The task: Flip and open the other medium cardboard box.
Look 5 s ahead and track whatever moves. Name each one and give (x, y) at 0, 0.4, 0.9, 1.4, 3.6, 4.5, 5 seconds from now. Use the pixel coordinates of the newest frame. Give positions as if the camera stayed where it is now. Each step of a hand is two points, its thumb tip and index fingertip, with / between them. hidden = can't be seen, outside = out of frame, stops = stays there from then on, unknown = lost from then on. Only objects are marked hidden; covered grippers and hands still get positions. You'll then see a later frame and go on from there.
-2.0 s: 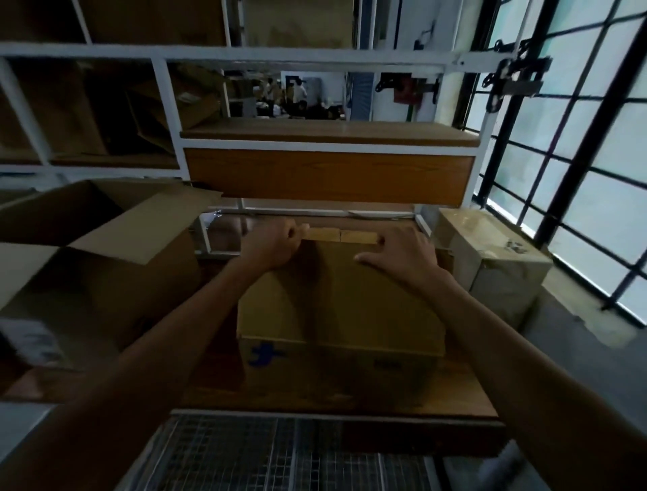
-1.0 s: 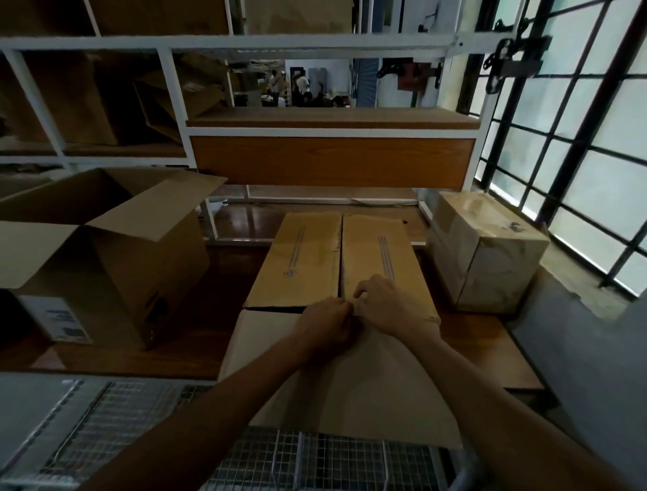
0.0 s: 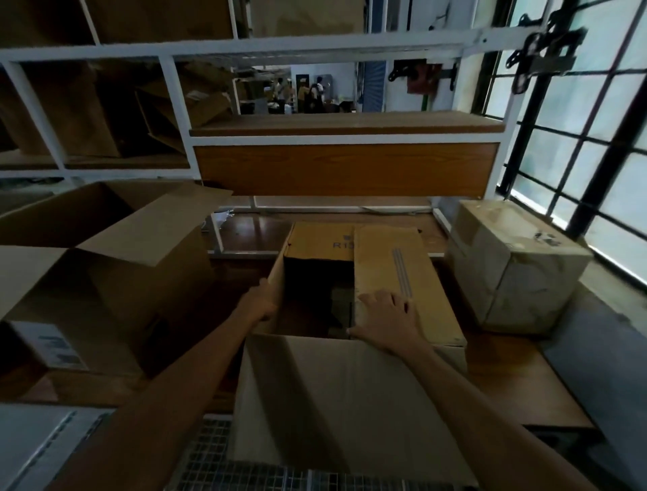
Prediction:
medium brown cardboard box: (352, 324) (352, 327) (354, 332) (323, 337) (321, 328) (316, 299) (322, 326)
left hand: (270, 305)/(264, 286) (294, 312)/(287, 299) (260, 325)/(257, 327) (312, 342)/(304, 362) (269, 251)/(265, 239) (271, 231)/(265, 227) (303, 272)/(296, 260)
right hand: (344, 328)/(359, 299) (383, 267)/(376, 257) (500, 260)/(490, 236) (474, 335)/(485, 343) (382, 246)/(380, 233) (366, 231)/(365, 233) (385, 280)/(388, 293)

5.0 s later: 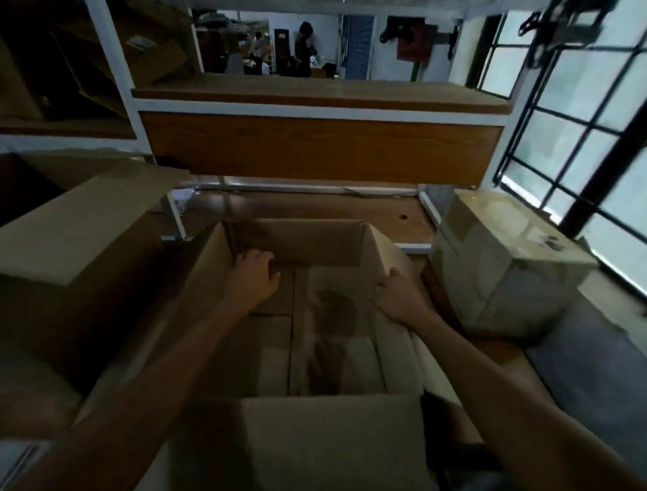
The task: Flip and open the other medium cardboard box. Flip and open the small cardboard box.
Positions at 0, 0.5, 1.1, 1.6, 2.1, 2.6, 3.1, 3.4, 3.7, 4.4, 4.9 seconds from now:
medium brown cardboard box: (298, 339) (270, 317) (243, 317) stops
small pale cardboard box: (508, 265) (508, 265) (508, 265) (508, 265) (490, 267) (481, 283) (462, 300) (465, 308) (455, 313) (472, 316) (461, 314)
left hand: (276, 274)/(269, 259) (384, 438)/(363, 420) (465, 371)/(426, 328) (537, 280)/(522, 261) (521, 232)/(495, 213) (510, 249)/(480, 231) (456, 289)/(456, 286) (451, 279)/(457, 296) (442, 284)/(435, 282) (489, 291)/(481, 285) (499, 282)/(482, 281)
right hand: (372, 288)/(374, 301) (412, 411)/(413, 384) (451, 386)/(450, 348) (569, 308)/(572, 288) (583, 240)/(570, 249) (571, 267)/(557, 267) (540, 291)/(527, 278) (520, 319)/(523, 297) (504, 332)/(518, 295) (555, 327)/(570, 344) (521, 307)/(522, 294)

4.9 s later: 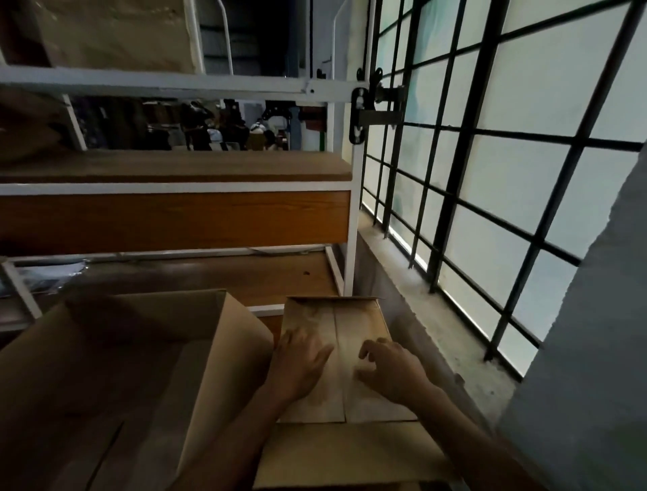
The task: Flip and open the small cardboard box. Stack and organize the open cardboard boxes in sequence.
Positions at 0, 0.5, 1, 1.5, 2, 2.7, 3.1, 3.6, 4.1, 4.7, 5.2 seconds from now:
small pale cardboard box: (339, 375) (337, 369) (346, 373) (344, 379) (321, 379) (333, 380) (330, 379) (348, 371) (345, 377) (354, 396) (354, 396)
left hand: (331, 344)/(326, 343) (316, 304)/(307, 292) (335, 314)/(308, 299) (322, 317)/(331, 311) (305, 371)/(290, 348) (296, 359)/(292, 336) (292, 354)/(286, 332) (304, 355)/(304, 331) (318, 385)/(308, 361) outside unknown
right hand: (353, 369)/(358, 352) (355, 305)/(360, 291) (353, 307)/(356, 299) (331, 354)/(347, 341) (339, 359)/(355, 331) (407, 359)/(424, 349) (396, 365)/(401, 374) (412, 361)/(413, 357) (399, 398)/(399, 388) outside unknown

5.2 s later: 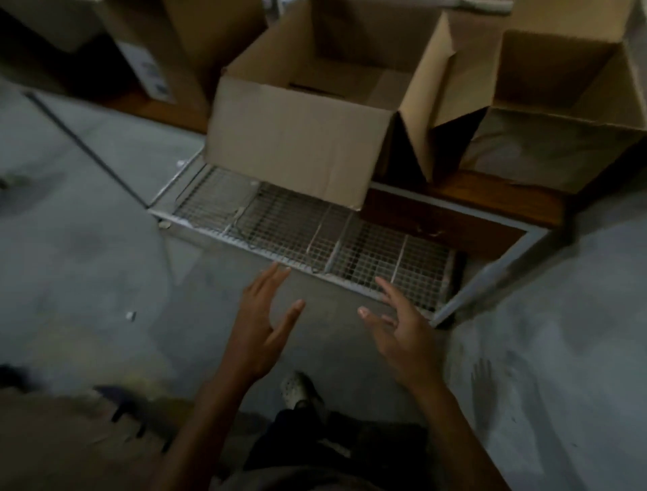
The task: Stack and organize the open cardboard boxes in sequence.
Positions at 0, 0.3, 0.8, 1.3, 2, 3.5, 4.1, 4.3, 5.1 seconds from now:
left hand: (303, 301)/(291, 268) (199, 278)/(187, 252) (16, 195)/(6, 179) outside outside outside outside outside (196, 45)/(211, 36)
right hand: (360, 307)/(375, 274) (246, 277)/(259, 246) (51, 189)/(66, 163) outside outside outside outside outside (212, 103)/(233, 95)

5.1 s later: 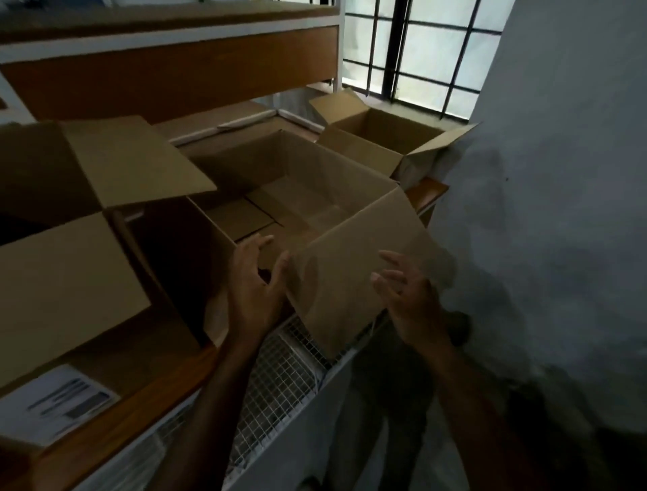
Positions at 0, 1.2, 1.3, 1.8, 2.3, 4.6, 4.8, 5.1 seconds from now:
medium brown cardboard box: (298, 223) (363, 239) (379, 241) (433, 162) (454, 67) hidden hidden hidden
left hand: (286, 252)/(273, 236) (314, 288)/(304, 299) (331, 293)/(313, 303) (423, 216)/(371, 208) (644, 200)/(493, 155) unknown
right hand: (372, 273)/(378, 250) (436, 206)/(424, 211) (456, 208)/(442, 212) (511, 139)/(492, 131) (526, 35)/(504, 10) unknown

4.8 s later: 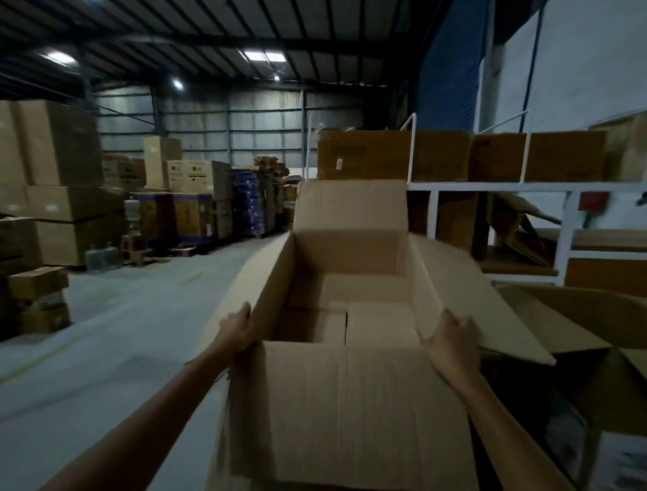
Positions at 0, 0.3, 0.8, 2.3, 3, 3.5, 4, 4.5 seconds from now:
medium brown cardboard box: (349, 334) (346, 364) (345, 351) (343, 336) (361, 322) stops
left hand: (251, 318)/(248, 306) (262, 361)/(257, 346) (306, 364)/(296, 382) (368, 355)/(354, 337) outside outside outside outside
right hand: (428, 331)/(446, 324) (427, 367)/(432, 374) (379, 373)/(399, 391) (399, 385)/(406, 354) outside outside outside outside

